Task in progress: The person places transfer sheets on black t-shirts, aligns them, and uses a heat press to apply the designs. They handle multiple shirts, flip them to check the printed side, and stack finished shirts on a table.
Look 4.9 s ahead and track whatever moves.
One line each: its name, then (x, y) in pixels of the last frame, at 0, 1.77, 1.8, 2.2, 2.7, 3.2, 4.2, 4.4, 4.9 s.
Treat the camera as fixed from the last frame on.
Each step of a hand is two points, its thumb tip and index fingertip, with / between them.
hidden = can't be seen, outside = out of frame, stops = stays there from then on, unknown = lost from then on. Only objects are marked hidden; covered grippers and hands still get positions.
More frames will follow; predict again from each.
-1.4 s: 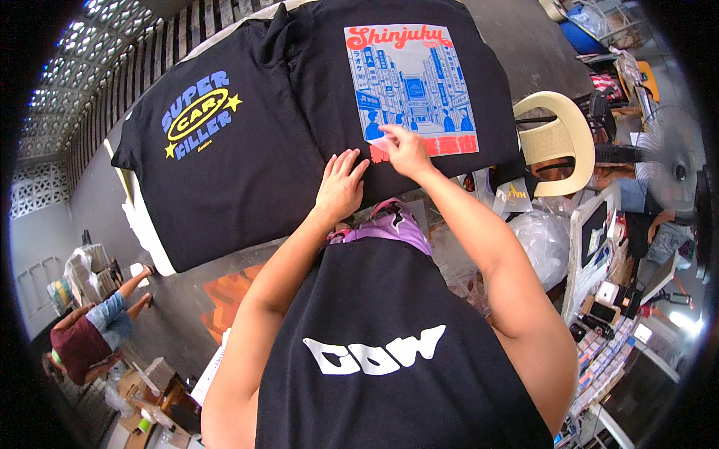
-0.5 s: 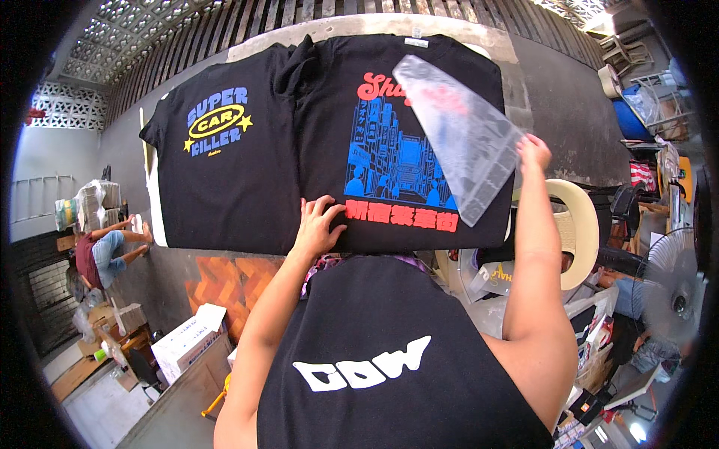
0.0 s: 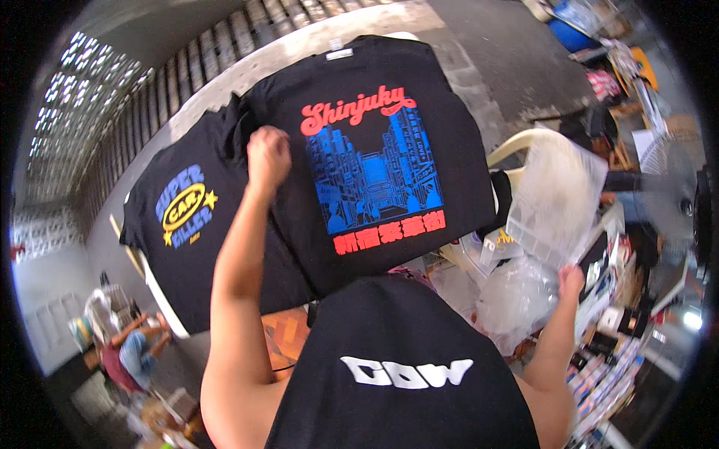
black Shinjuku print t-shirt: (371, 168) (566, 310) (571, 314) (591, 381) (467, 425) outside outside stops
left hand: (282, 142)/(285, 139) (599, 229)/(591, 220) (601, 236)/(593, 227) (601, 362)/(598, 355) outside outside outside outside (441, 426)/(437, 418)
right hand: (571, 267)/(572, 265) (521, 283)/(520, 289) (520, 285)/(520, 290) (509, 321)/(533, 304) (436, 444)/(445, 444) outside outside outside outside/(343, 447)

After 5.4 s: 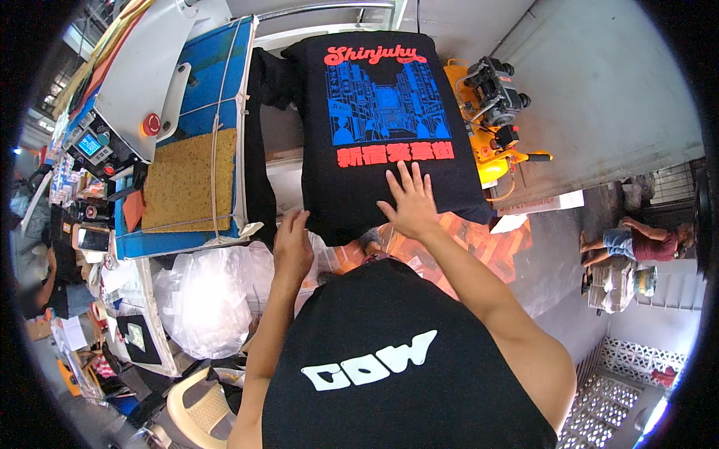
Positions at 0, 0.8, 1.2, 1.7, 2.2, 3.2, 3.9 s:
black Shinjuku print t-shirt: (388, 129) (385, 114) (382, 108) (384, 95) (386, 103) (392, 165) (392, 165)
blue and white heat press head: (174, 118) (174, 118) (174, 118) (174, 118) (174, 118) (180, 132) (277, 89)
left hand: (304, 233)/(304, 215) (327, 66)/(326, 59) (294, 44)/(287, 47) (331, 48)/(328, 43) (339, 245)/(324, 227) (172, 160)/(144, 163) (319, 166)/(300, 132)
right hand: (390, 197)/(399, 169) (435, 64)/(439, 66) (427, 43)/(430, 47) (395, 43)/(404, 40) (451, 143)/(468, 126) outside (264, 116)/(321, 46)

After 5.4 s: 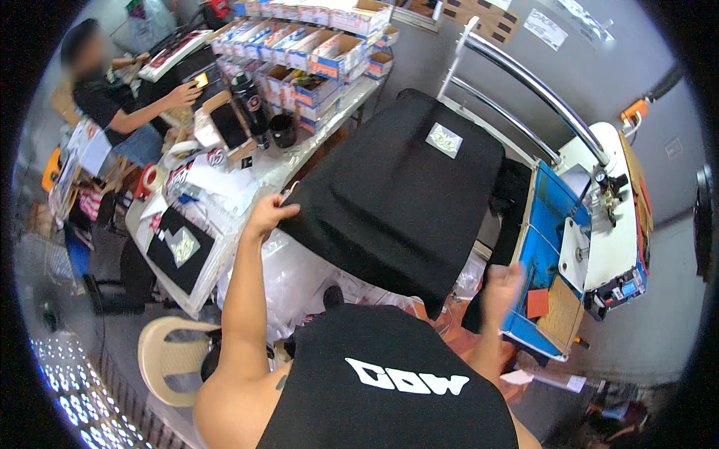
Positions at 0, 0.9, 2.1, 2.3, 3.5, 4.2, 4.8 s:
black t-shirt with small chest print: (399, 196) (305, 319) (344, 395) (344, 388) outside (305, 420) hidden
left hand: (297, 207)/(291, 209) outside outside outside/(372, 446) outside outside outside
right hand: (502, 273)/(518, 269) (360, 241)/(335, 195) (277, 405)/(270, 399) (280, 386)/(275, 383) (203, 436)/(200, 431) (237, 404)/(231, 400) outside

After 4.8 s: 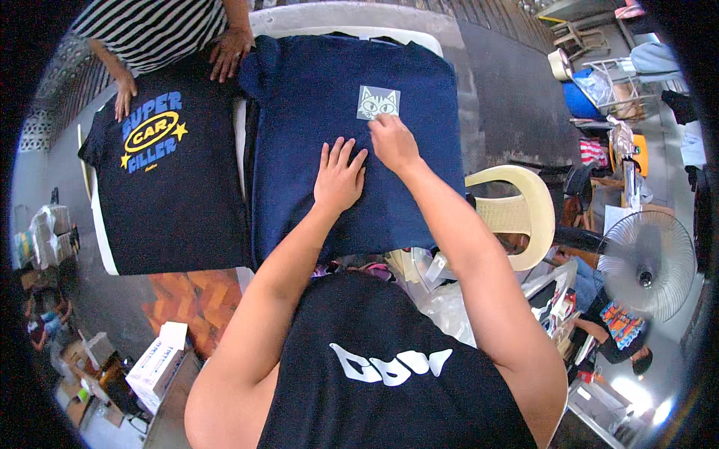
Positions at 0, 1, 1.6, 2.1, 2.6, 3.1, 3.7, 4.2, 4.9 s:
small clear transfer film: (379, 103) (481, 261) (429, 338) (433, 314) hidden hidden hidden hidden hidden
plain black t-shirt: (533, 310) (533, 310) (533, 310) (533, 310) (533, 310) (533, 310) (534, 304) (467, 363) (445, 395)
cat design transfer sheet: (534, 318) (534, 318) (534, 318) (534, 318) (534, 318) (534, 318) (529, 314) (476, 396) hidden
left hand: (362, 168)/(364, 149) (397, 124)/(401, 110) (407, 219)/(413, 199) (371, 281)/(370, 270) (402, 265)/(399, 258) (439, 292)/(438, 285) (513, 310)/(520, 317) (462, 379)/(464, 388) (501, 362)/(502, 358)
right hand: (375, 133)/(373, 126) (491, 272)/(492, 272) (423, 343)/(425, 343) (432, 312)/(433, 310) (472, 332)/(470, 333) (433, 301)/(429, 300) (387, 320)/(384, 318) (457, 367)/(460, 360) (442, 389)/(444, 380)

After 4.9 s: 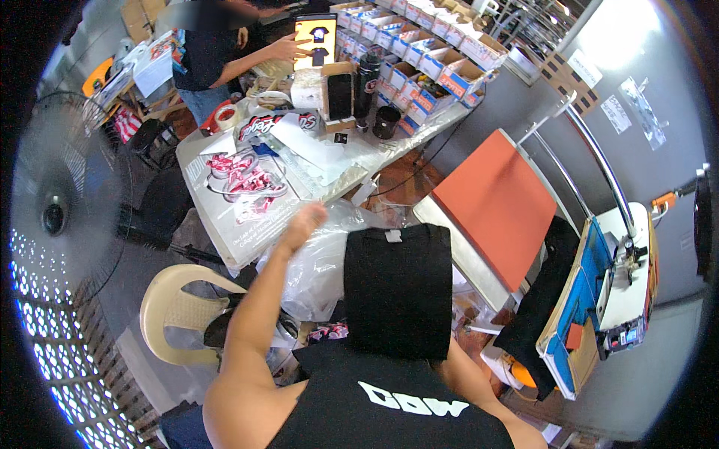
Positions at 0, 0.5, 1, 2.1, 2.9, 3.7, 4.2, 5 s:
plain black t-shirt: (398, 292) (399, 305) (413, 333) (428, 345) (438, 368) (440, 350) (465, 284) (506, 203)
brown cardboard insert: hidden hidden hidden hidden (445, 351) (462, 412) (462, 412) hidden
left hand: (319, 219)/(318, 208) (381, 272)/(393, 277) (396, 309)/(404, 309) (429, 333)/(431, 325) (425, 354)/(416, 346) (422, 339)/(419, 335) (456, 211)/(451, 209) (425, 131)/(434, 123)
right hand: (395, 290)/(380, 292) outside outside (448, 339)/(449, 331) (451, 369)/(450, 365) (422, 383)/(429, 379) (467, 337)/(472, 332) (564, 313)/(566, 308)

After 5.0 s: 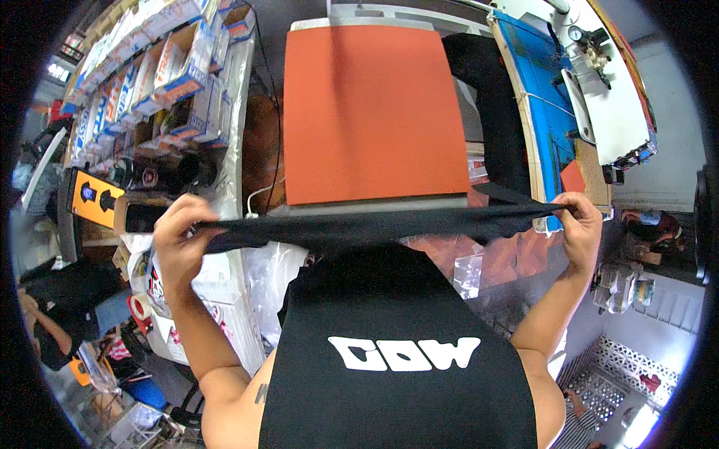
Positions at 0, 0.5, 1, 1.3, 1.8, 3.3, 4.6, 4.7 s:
plain black t-shirt: (376, 227) (378, 128) (375, 145) (370, 145) (380, 168) (372, 167) stops
small orange pad: (573, 177) (573, 177) (573, 177) (573, 177) (573, 177) (329, 117) hidden hidden
left hand: (218, 229)/(212, 216) (231, 58)/(226, 49) (266, 154)/(294, 158) (243, 161)/(252, 157) (252, 215)/(259, 220) (316, 109)/(319, 97) (357, 93)/(352, 86) (358, 100)/(356, 89)
right hand: (552, 210)/(552, 205) (512, 51)/(517, 50) (479, 131)/(459, 133) (481, 138)/(470, 141) (494, 187)/(490, 201) (388, 103)/(389, 92) (388, 91)/(389, 84) (389, 94)/(391, 87)

